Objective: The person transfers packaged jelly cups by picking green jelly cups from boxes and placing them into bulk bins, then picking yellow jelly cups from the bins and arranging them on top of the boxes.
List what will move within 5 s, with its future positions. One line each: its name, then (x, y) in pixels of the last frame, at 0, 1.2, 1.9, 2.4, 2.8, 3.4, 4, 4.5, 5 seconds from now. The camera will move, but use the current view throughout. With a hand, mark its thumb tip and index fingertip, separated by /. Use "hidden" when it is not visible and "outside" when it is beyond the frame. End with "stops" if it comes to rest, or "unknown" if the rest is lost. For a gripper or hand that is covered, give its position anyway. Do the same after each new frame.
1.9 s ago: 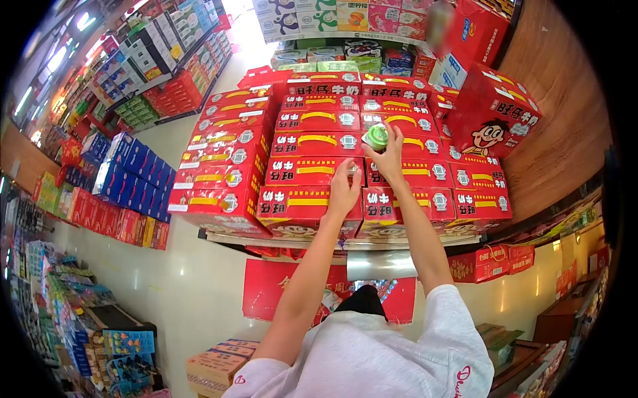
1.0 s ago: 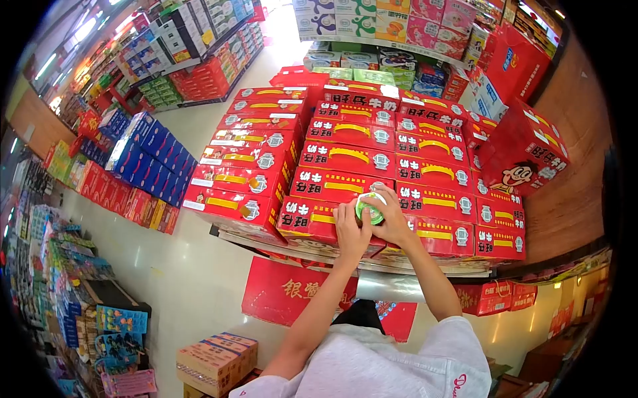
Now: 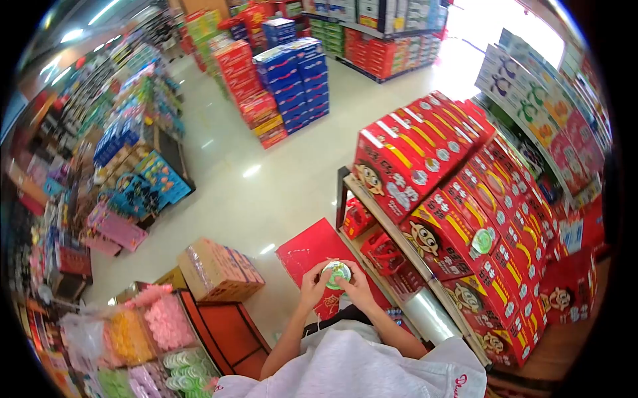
green jelly cup: (337, 275) (181, 362) (183, 380) (186, 379) (181, 378) (187, 382) stops
left hand: (331, 270)/(333, 260) (180, 365)/(177, 362) (193, 387)/(189, 388) (193, 387)/(185, 386) stops
right hand: (337, 278)/(339, 262) (181, 360)/(173, 357) (183, 375)/(179, 376) (187, 373)/(183, 373) (180, 372)/(177, 371) (184, 377)/(181, 378) stops

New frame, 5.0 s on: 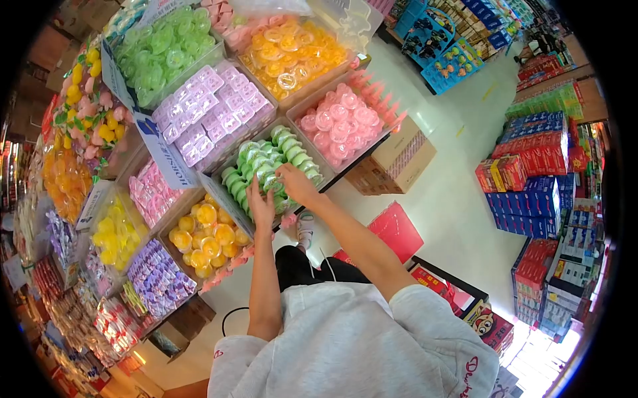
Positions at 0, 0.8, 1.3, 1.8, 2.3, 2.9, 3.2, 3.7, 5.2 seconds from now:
green jelly cup: hidden hidden outside outside outside (436, 397) (442, 375) (452, 324) (280, 186)
left hand: (272, 190)/(255, 174) (360, 196)/(352, 181) (444, 278)/(449, 271) (454, 347)/(459, 344) outside (441, 396)/(443, 395) (450, 374)/(452, 375) (460, 321)/(461, 319) (279, 199)/(262, 185)
right hand: (282, 182)/(279, 174) (386, 245)/(385, 240) (433, 297)/(433, 292) (443, 355)/(444, 352) outside outside (444, 378)/(445, 379) (458, 332)/(459, 330) (294, 195)/(292, 180)

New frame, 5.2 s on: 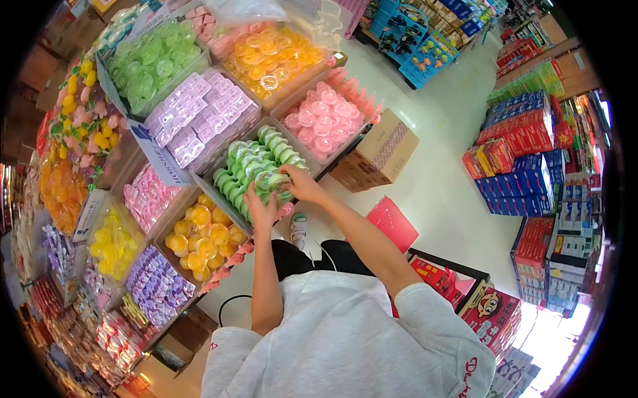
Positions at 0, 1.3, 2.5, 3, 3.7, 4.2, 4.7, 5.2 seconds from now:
left hand: (270, 193)/(252, 181) (268, 199)/(252, 185) (271, 190)/(247, 170) (269, 192)/(246, 170) (255, 167)/(239, 164) (260, 167)/(241, 162) (271, 176)/(242, 168) (294, 232)/(270, 224)
right hand: (284, 188)/(280, 173) (277, 186)/(270, 174) (276, 185)/(269, 170) (276, 182)/(273, 175) (269, 189)/(258, 158) (270, 189)/(255, 159) (298, 193)/(297, 175) (329, 237)/(327, 237)

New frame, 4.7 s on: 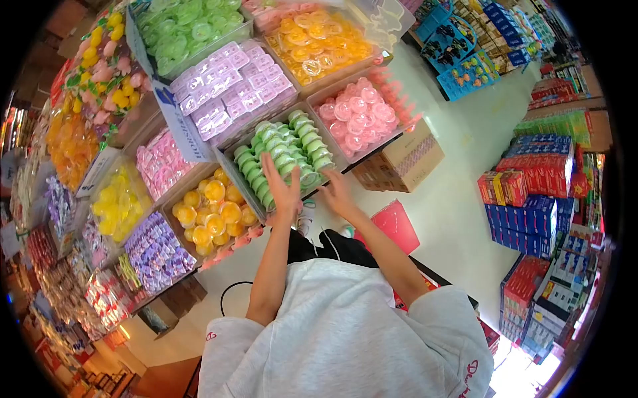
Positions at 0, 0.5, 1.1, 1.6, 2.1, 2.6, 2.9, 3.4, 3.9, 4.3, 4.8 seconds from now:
yellow jelly cup: hidden hidden (228, 216) (224, 215) (304, 261) (382, 314) (402, 348) outside outside stops
left hand: (298, 168)/(269, 153) (309, 228)/(288, 216) (222, 222)/(218, 209) (221, 222)/(221, 203) (295, 261)/(309, 242) (373, 321)/(382, 303) (391, 354)/(405, 342) outside outside outside (412, 345)/(420, 341)
right hand: (320, 188)/(323, 170) (341, 236)/(338, 235) (241, 243)/(231, 235) (228, 217)/(224, 202) (288, 270)/(307, 251) (369, 319)/(384, 313) (391, 347)/(403, 347) outside outside outside (414, 357)/(422, 355)

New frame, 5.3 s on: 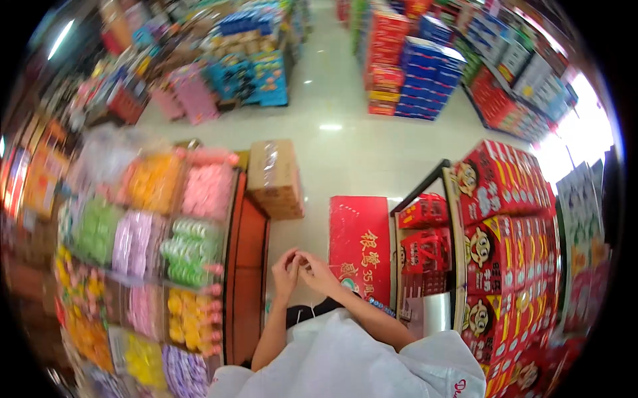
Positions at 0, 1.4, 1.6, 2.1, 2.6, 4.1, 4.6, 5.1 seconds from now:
yellow jelly cup: hidden (184, 317) (176, 311) (223, 276) (309, 264) (527, 305) stops
left hand: (298, 258)/(297, 251) (191, 329)/(180, 323) (178, 319)/(177, 316) (223, 289)/(215, 271) (306, 278)/(305, 253) (520, 305)/(530, 292) (512, 303)/(527, 289) (511, 306)/(525, 284)
right hand: (301, 272)/(298, 256) (192, 326)/(187, 320) (179, 321)/(171, 307) (224, 290)/(226, 269) (303, 278)/(324, 251) (526, 303)/(537, 306) (523, 299)/(537, 301) (522, 298)/(537, 304)

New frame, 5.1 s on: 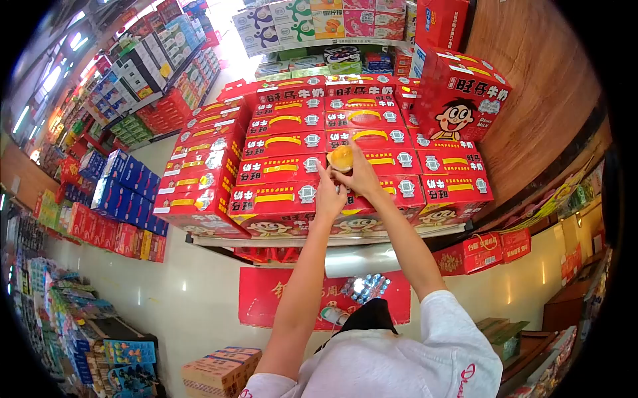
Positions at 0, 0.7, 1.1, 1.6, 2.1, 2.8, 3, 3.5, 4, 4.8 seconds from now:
yellow jelly cup: hidden hidden hidden hidden hidden outside outside outside outside (287, 376)
left hand: (345, 185)/(319, 161) (285, 338)/(276, 332) outside/(261, 396) outside outside outside outside outside outside (288, 378)/(283, 370)
right hand: (335, 172)/(350, 139) (281, 344)/(279, 344) outside outside outside outside outside outside outside (284, 370)/(278, 367)

